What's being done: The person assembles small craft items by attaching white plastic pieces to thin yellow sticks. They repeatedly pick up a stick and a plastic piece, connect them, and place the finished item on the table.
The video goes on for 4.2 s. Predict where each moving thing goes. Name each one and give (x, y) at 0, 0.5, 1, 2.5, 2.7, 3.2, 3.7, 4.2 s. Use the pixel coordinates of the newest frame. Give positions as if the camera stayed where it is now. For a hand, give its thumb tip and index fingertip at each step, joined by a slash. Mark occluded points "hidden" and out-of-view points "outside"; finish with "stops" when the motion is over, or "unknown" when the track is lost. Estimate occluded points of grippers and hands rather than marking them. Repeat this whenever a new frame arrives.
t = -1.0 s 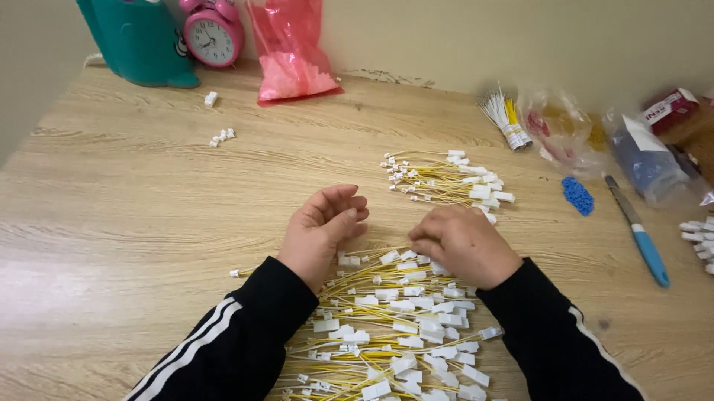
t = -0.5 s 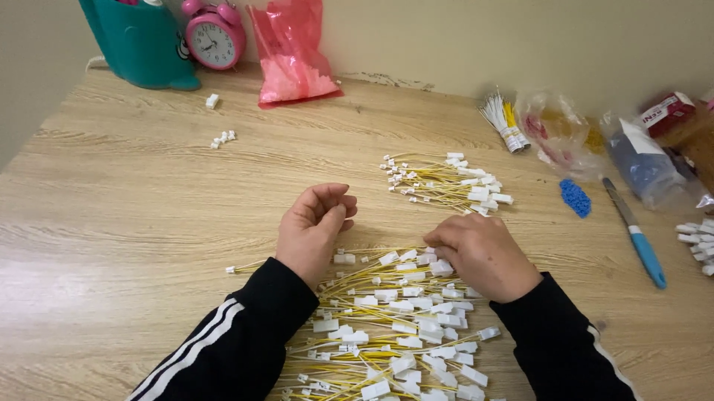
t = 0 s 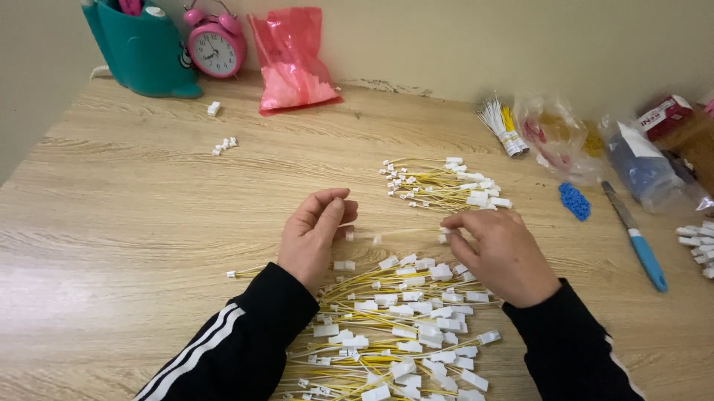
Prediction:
thin yellow and white wire with white plastic connectors: (397, 232) (407, 232) (418, 230) (405, 239) (399, 243) (375, 232) stops
left hand: (339, 205)/(347, 195) (352, 205)/(376, 218) (370, 228)/(375, 219) (362, 233)/(364, 222) (370, 234)/(369, 221) (373, 233)/(376, 226) stops
right hand: (453, 236)/(443, 230) (467, 242)/(460, 232) (480, 249)/(465, 240) (512, 288)/(511, 303) (435, 238)/(428, 251) (374, 225)/(379, 225) (375, 223)/(374, 225) (375, 224)/(372, 224)

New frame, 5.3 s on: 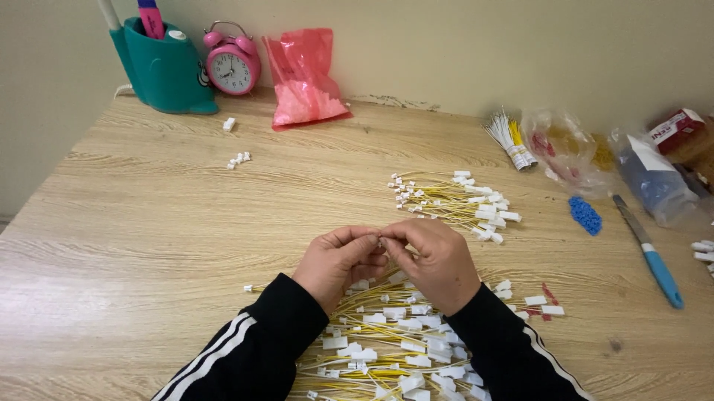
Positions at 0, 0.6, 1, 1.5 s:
left hand: (378, 240)/(382, 235) (378, 243)/(383, 236) (373, 238)/(374, 223) (372, 239)/(373, 223)

